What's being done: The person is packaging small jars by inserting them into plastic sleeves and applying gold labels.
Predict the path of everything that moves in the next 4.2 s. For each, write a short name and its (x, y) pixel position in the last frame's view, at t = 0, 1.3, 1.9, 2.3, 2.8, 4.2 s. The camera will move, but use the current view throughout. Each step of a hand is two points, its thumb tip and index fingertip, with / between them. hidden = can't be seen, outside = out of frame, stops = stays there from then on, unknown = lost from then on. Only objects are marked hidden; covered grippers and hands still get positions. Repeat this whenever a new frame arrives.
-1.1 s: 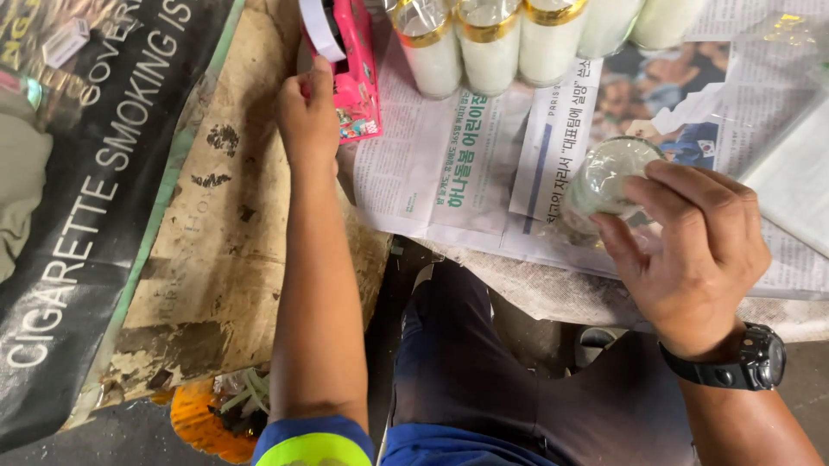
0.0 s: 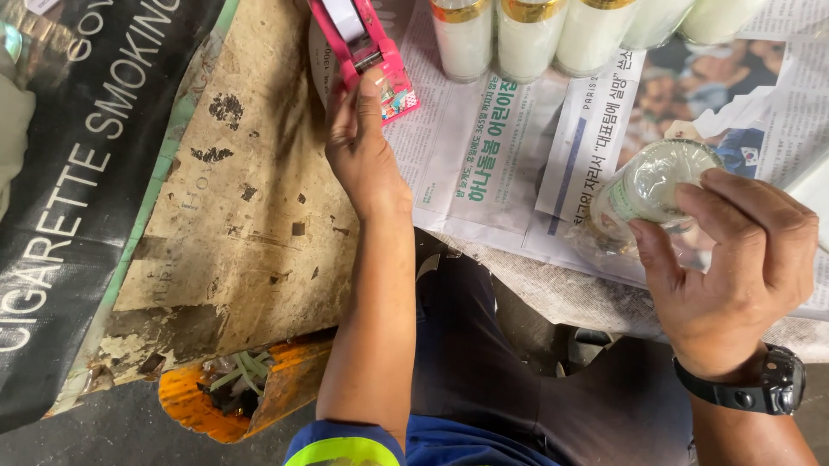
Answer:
white jar in clear plastic sleeve: (650, 192) (711, 185) (712, 178) (700, 180) (716, 185) (751, 208)
left hand: (370, 86)/(370, 73) (686, 207)/(712, 216) (691, 179)/(734, 182) (696, 170)/(737, 106) (761, 156)/(742, 157) (697, 280)/(699, 169)
right hand: (630, 221)/(687, 190) (682, 239)/(724, 185) (707, 212)/(716, 185) (709, 208)/(727, 187) (716, 214)/(732, 193) (753, 227)/outside

